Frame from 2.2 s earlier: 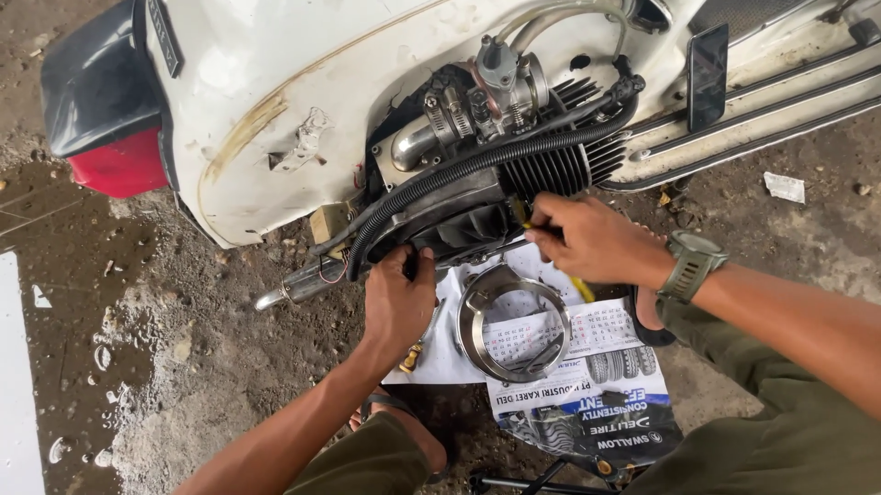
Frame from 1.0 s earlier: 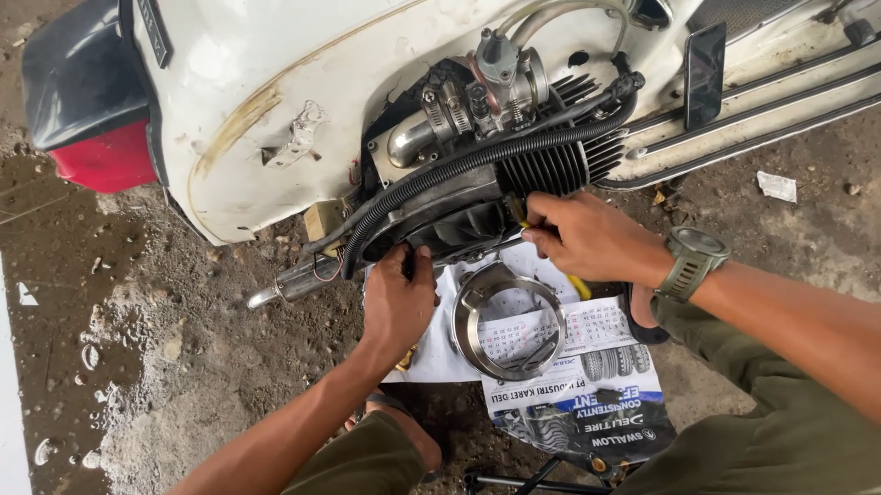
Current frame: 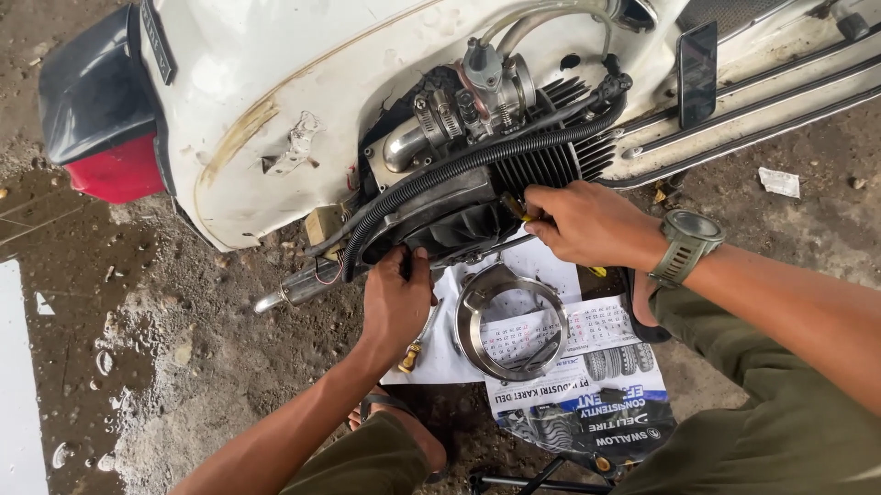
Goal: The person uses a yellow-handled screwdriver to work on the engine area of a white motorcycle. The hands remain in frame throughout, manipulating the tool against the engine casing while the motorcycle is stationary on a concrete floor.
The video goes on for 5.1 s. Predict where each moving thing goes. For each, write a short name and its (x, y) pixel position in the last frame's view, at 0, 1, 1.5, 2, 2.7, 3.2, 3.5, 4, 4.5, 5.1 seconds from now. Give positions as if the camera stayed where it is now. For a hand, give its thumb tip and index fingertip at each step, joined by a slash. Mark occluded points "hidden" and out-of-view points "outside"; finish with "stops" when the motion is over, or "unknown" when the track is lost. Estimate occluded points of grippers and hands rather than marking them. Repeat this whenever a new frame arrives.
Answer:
yellow-handled tool: (531, 220) (530, 220) (532, 218) (528, 222) (533, 212) (532, 210) (535, 205) (541, 193) (543, 206) (541, 203)
right hand: (538, 228)/(541, 232) (534, 230)/(525, 226) (541, 225)/(534, 224) (532, 235)/(533, 236) (538, 222)/(535, 222) (534, 220)/(514, 209) (530, 212)/(519, 212) (536, 207)/(533, 211) (531, 224)/(535, 223) (525, 215)/(525, 218)

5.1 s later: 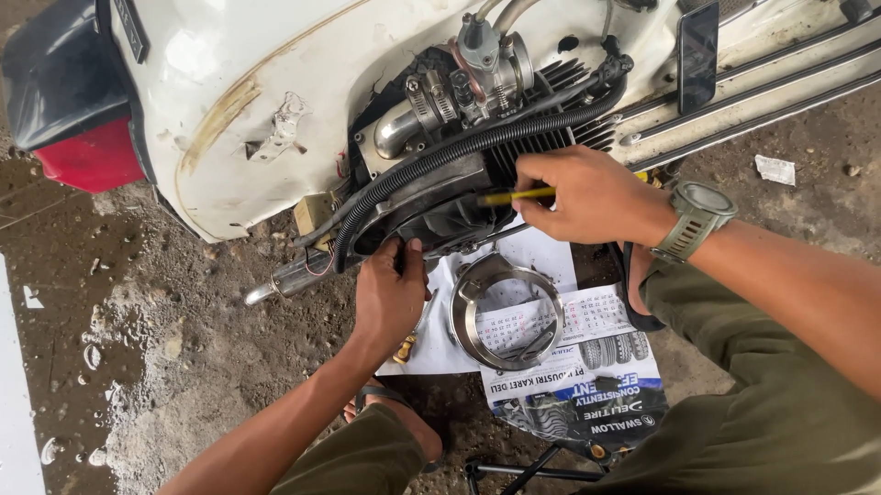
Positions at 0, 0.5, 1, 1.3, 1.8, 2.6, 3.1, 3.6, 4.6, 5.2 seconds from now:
yellow-handled tool: (540, 193) (543, 197) (544, 197) (540, 189) (539, 185) (541, 185) (543, 181) (540, 181) (534, 177) (472, 194)
right hand: (524, 206)/(524, 208) (531, 216)/(534, 221) (535, 217)/(535, 224) (526, 206)/(528, 208) (527, 203)/(532, 198) (530, 199)/(524, 202) (528, 196)/(526, 195) (523, 198)/(526, 197) (518, 189)/(515, 188) (490, 198)/(483, 192)

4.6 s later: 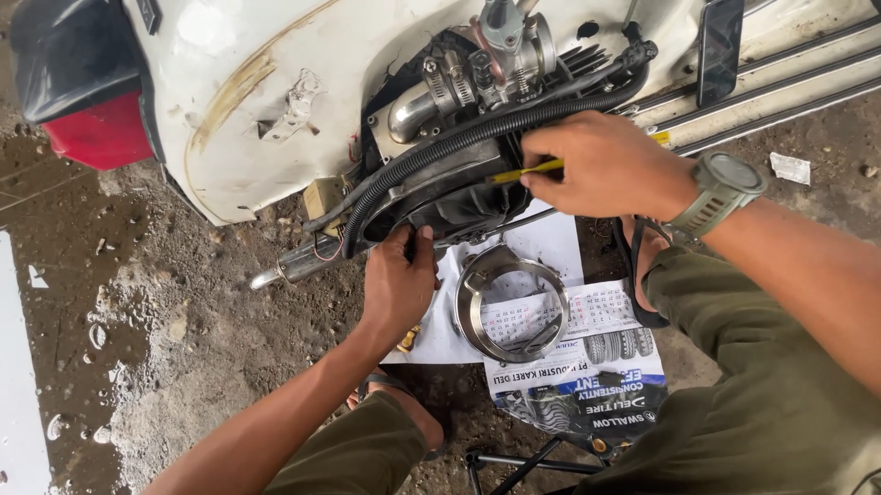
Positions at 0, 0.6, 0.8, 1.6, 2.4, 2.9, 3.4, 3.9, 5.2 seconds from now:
yellow-handled tool: (551, 166) (487, 182) (465, 189) (479, 207) (502, 244) (486, 230) stops
right hand: (535, 178)/(531, 177) (505, 187)/(498, 180) (483, 195)/(478, 185) (496, 226)/(497, 220) (494, 247)/(503, 269) (492, 241)/(513, 276) (484, 229)/(506, 273) (496, 231)/(522, 272) (497, 231)/(519, 274)

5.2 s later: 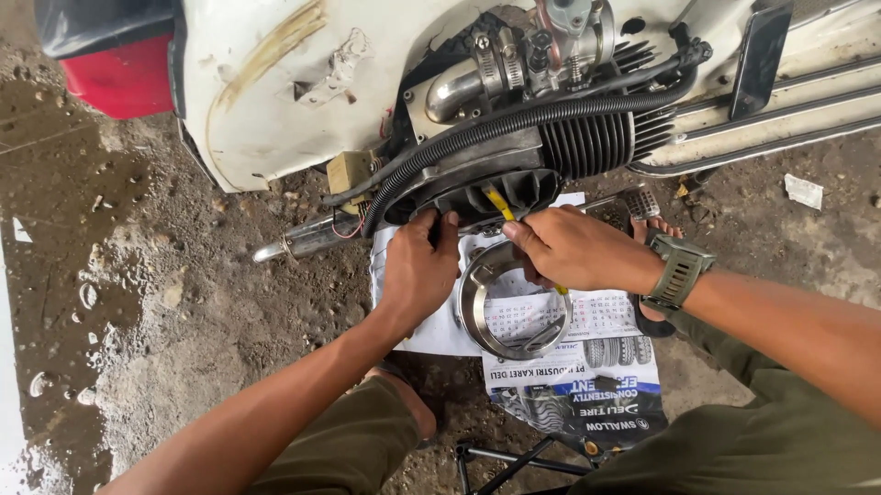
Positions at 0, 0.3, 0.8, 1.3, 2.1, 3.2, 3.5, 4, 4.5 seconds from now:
right hand: (521, 224)/(537, 271) (517, 218)/(531, 267) (522, 235)/(541, 275) (522, 230)/(541, 267) (520, 234)/(549, 270) (510, 224)/(528, 275) (515, 225)/(535, 271) (495, 231)/(512, 271) (502, 226)/(521, 268)

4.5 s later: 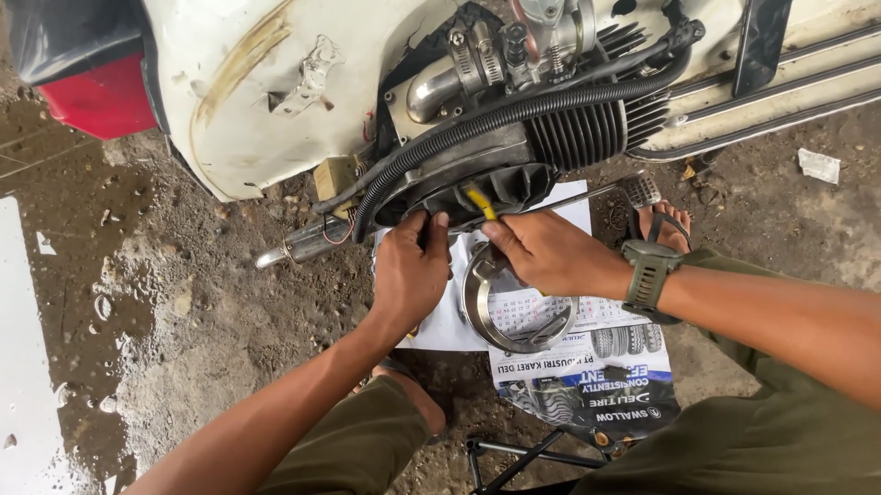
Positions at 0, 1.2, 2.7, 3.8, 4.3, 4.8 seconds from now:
yellow-handled tool: (489, 213) (518, 226) (531, 225) (549, 244) (535, 239) (528, 235)
left hand: (435, 217)/(447, 248) (439, 214)/(450, 253) (464, 214)/(482, 238) (524, 223)/(523, 232) (440, 222)/(444, 239) (443, 218)/(452, 246)
right hand: (492, 224)/(514, 266) (528, 236)/(538, 273) (527, 224)/(537, 270) (543, 230)/(544, 272) (529, 228)/(532, 271) (532, 211)/(533, 255)

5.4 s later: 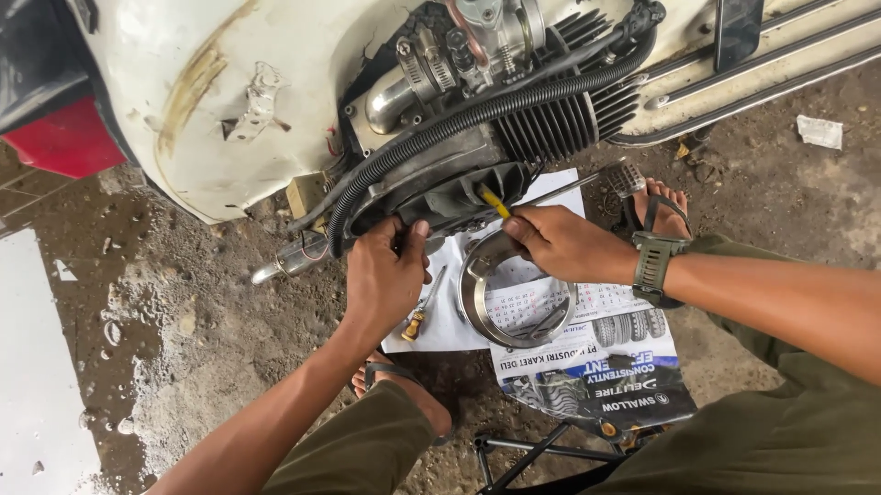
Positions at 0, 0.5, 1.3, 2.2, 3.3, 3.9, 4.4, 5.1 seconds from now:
yellow-handled tool: (504, 213) (494, 205) (496, 210) (504, 215) (493, 206) (505, 213) (509, 231) (499, 230)
right hand: (513, 216)/(526, 252) (502, 205)/(512, 248) (505, 210)/(518, 251) (512, 214)/(528, 256) (501, 206)/(517, 253) (514, 212)/(531, 252) (508, 224)/(519, 269) (497, 215)/(505, 263)

